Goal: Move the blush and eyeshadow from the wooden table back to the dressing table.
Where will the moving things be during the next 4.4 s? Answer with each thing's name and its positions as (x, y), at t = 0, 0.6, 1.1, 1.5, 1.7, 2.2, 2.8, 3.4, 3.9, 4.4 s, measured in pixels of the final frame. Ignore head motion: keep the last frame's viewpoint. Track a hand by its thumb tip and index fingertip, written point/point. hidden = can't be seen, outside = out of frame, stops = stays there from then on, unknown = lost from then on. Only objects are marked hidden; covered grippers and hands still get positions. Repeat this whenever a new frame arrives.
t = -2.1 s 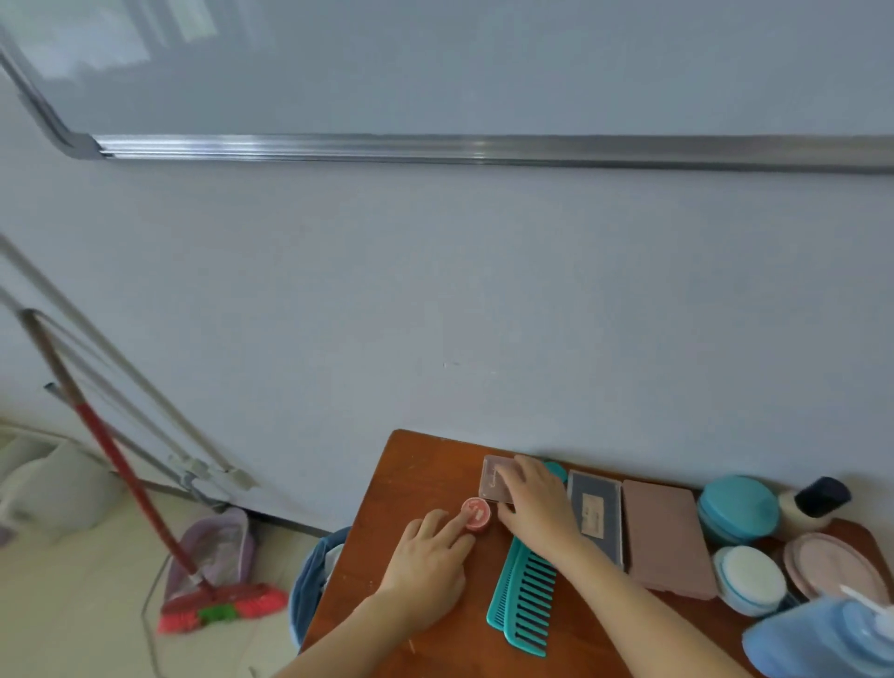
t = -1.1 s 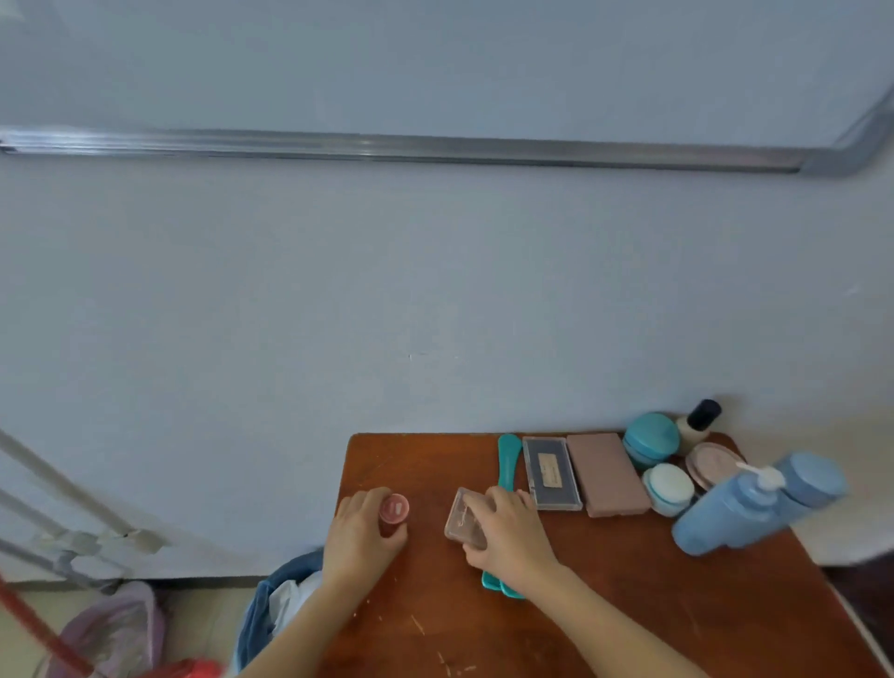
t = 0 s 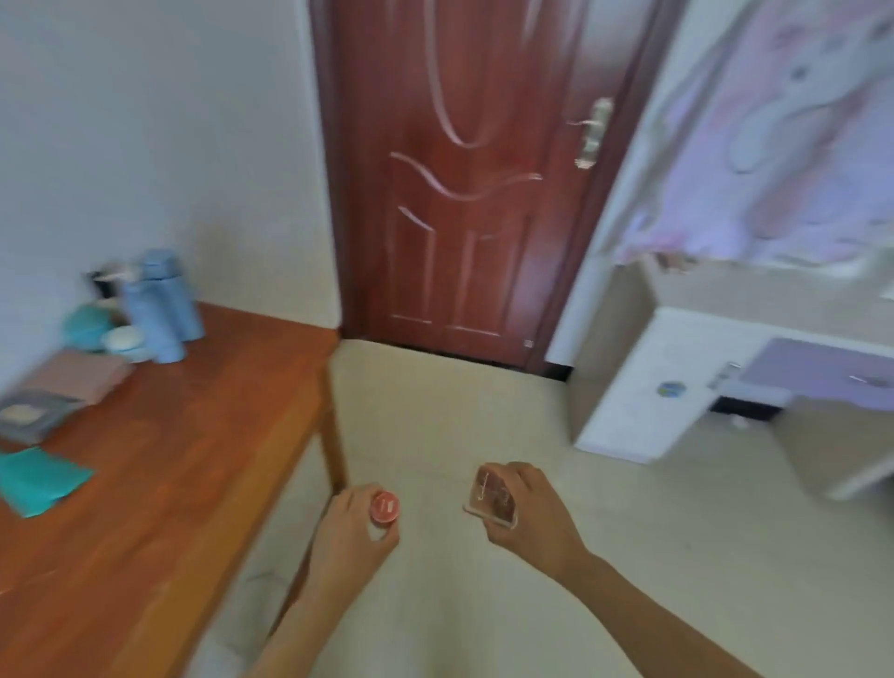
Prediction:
small round pink blush pot: (384, 507) (731, 435) (711, 320) (732, 329) (761, 316) (774, 315) (707, 276) (692, 272) stops
small clear square eyeshadow palette: (493, 496) (876, 510) (841, 352) (828, 362) (853, 350) (857, 330) (797, 276) (764, 264) (723, 260) (725, 251)
left hand: (399, 519)/(384, 501) (742, 449)/(737, 426) (720, 331)/(718, 313) (739, 337)/(738, 323) (769, 325)/(765, 309) (782, 323)/(773, 308) (712, 279)/(703, 273) (699, 290)/(690, 277) (693, 289)/(672, 298) (702, 275)/(675, 272)
right hand: (485, 521)/(479, 467) (853, 528)/(863, 475) (823, 372)/(831, 332) (816, 379)/(815, 352) (841, 366)/(841, 343) (843, 346)/(842, 321) (789, 292)/(789, 274) (758, 279)/(747, 266) (713, 277)/(702, 264) (710, 267)/(699, 256)

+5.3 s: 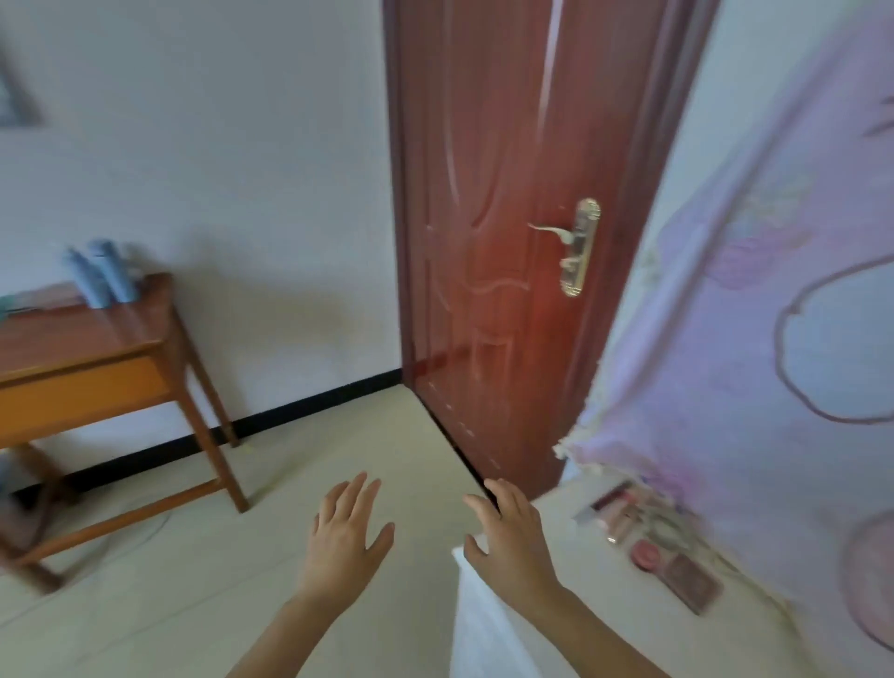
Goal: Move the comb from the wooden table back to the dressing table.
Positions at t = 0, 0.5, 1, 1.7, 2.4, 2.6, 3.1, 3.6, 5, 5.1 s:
teal wide-tooth comb: hidden outside outside outside outside outside outside outside (23, 304) (14, 307)
left hand: (397, 509)/(376, 468) outside outside outside outside outside outside outside outside outside
right hand: (464, 565)/(465, 513) (69, 579)/(52, 510) outside outside outside outside outside outside (3, 316)/(20, 295) outside/(12, 298)

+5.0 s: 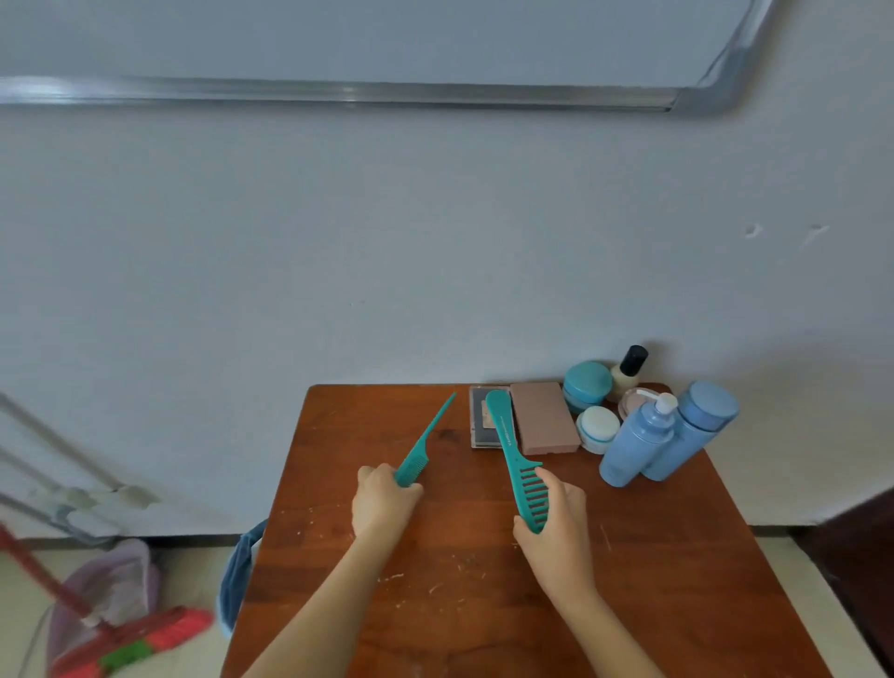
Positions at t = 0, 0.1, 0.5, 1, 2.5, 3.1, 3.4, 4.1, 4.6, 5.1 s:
teal wide-tooth comb: (517, 461) (502, 461) (485, 465) (568, 633) hidden hidden hidden hidden hidden hidden
teal rat-tail comb: (422, 445) (390, 446) (380, 454) (474, 494) hidden hidden hidden hidden hidden hidden
left hand: (416, 480)/(394, 470) (388, 485)/(368, 476) (376, 492)/(361, 483) (449, 528)/(447, 515) unknown
right hand: (516, 514)/(535, 463) (503, 514)/(521, 464) (490, 516)/(503, 463) outside/(578, 661) unknown

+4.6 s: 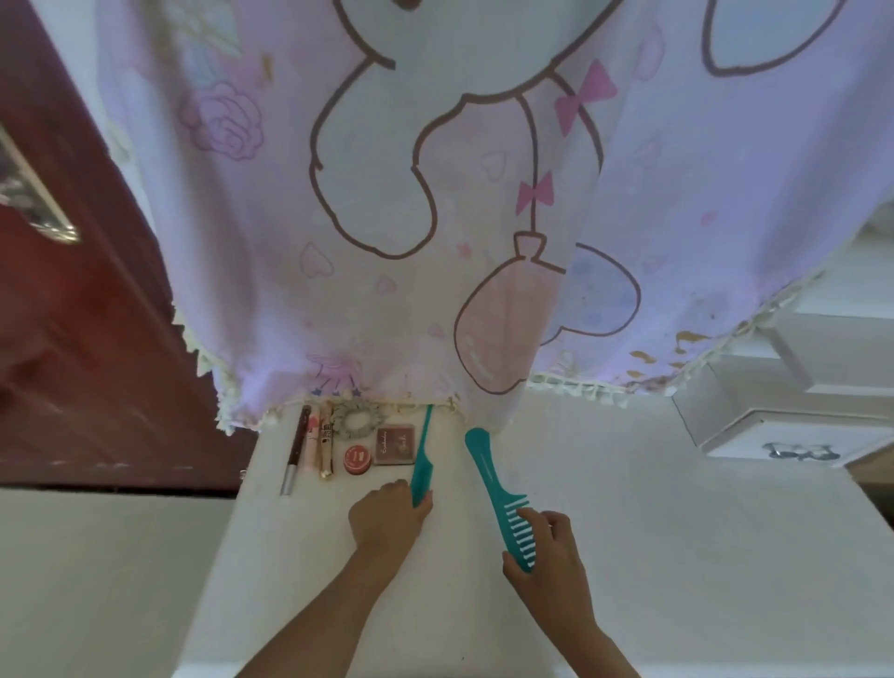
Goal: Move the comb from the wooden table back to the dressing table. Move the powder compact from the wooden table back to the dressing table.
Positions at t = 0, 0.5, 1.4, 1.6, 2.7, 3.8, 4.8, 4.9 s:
teal wide-tooth comb: (500, 499) (450, 458) (440, 464) (440, 464) hidden hidden hidden hidden
left hand: (427, 484)/(401, 497) (322, 604)/(329, 612) (239, 673)/(212, 634) outside unknown
right hand: (501, 550)/(513, 508) (443, 509)/(459, 478) (376, 557)/(370, 518) (330, 603)/(319, 555) unknown

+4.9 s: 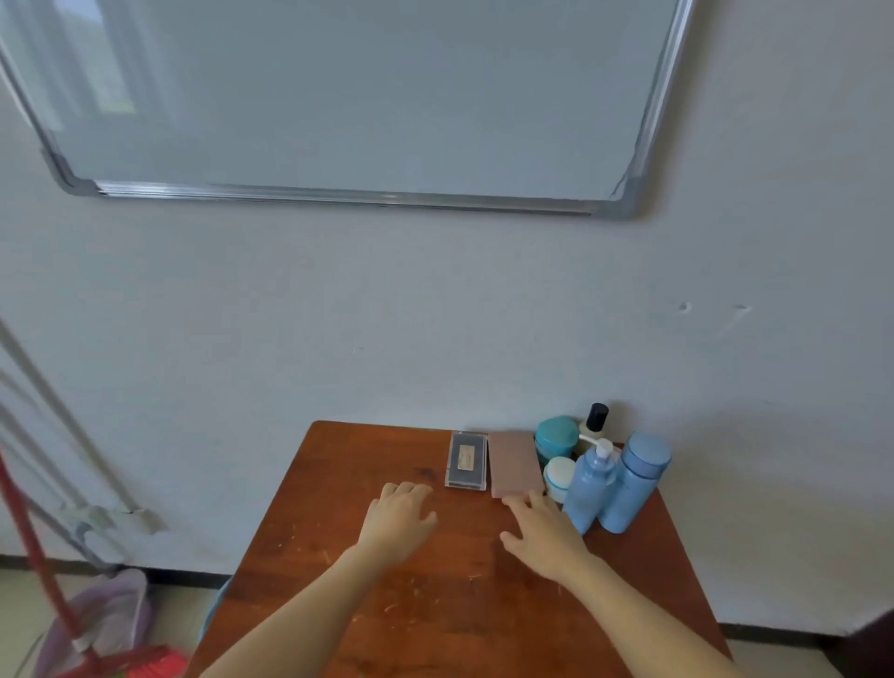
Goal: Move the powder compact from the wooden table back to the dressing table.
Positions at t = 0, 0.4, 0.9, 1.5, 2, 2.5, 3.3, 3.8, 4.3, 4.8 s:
dark compact with clear case and label: (467, 460) (467, 460) (467, 460) (451, 461) (444, 461) (412, 476) (370, 523) outside hidden hidden
dusty pink rectangular case: (514, 463) (514, 463) (514, 463) (499, 475) (500, 476) (501, 476) (457, 566) outside hidden hidden
left hand: (434, 504)/(431, 478) (427, 505)/(425, 481) (418, 481)/(419, 462) (464, 463)/(434, 436) (443, 487)/(419, 438) (424, 496)/(375, 459) (364, 555)/(340, 503) outside/(437, 674) unknown
right hand: (498, 526)/(499, 489) (489, 483)/(495, 456) (484, 474)/(513, 445) (481, 496)/(499, 458) (490, 500)/(499, 459) (489, 503)/(501, 462) (424, 599)/(479, 539) outside unknown

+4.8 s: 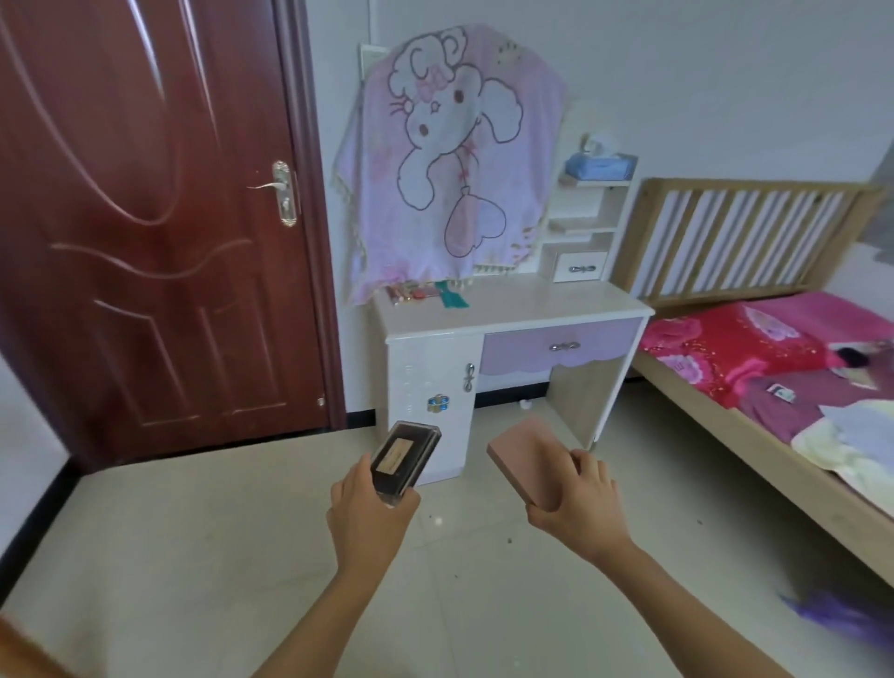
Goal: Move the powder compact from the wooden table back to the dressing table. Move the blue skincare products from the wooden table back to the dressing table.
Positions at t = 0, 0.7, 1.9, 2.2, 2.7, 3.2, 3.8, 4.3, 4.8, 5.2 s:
dark compact with clear case and label: (400, 459) (483, 353) (489, 305) (481, 295) (474, 294) (466, 289) stops
dusty pink rectangular case: (532, 461) (575, 357) (554, 296) (540, 291) (530, 283) (507, 285) (480, 282) stops
left hand: (402, 489)/(374, 459) (493, 364)/(471, 348) (500, 306)/(480, 303) (492, 297)/(475, 293) (490, 299)/(474, 297) (476, 291)/(457, 289) (446, 304)/(428, 305) (441, 301)/(428, 304) (465, 301)/(449, 301) (453, 297)/(433, 297)
right hand: (525, 499)/(547, 437) (572, 375)/(582, 339) (555, 303)/(557, 285) (540, 296)/(543, 284) (537, 283)/(531, 285) (509, 288)/(508, 280) (477, 285)/(483, 282) (486, 280)/(484, 273) (503, 283)/(498, 288) (475, 281)/(464, 274)

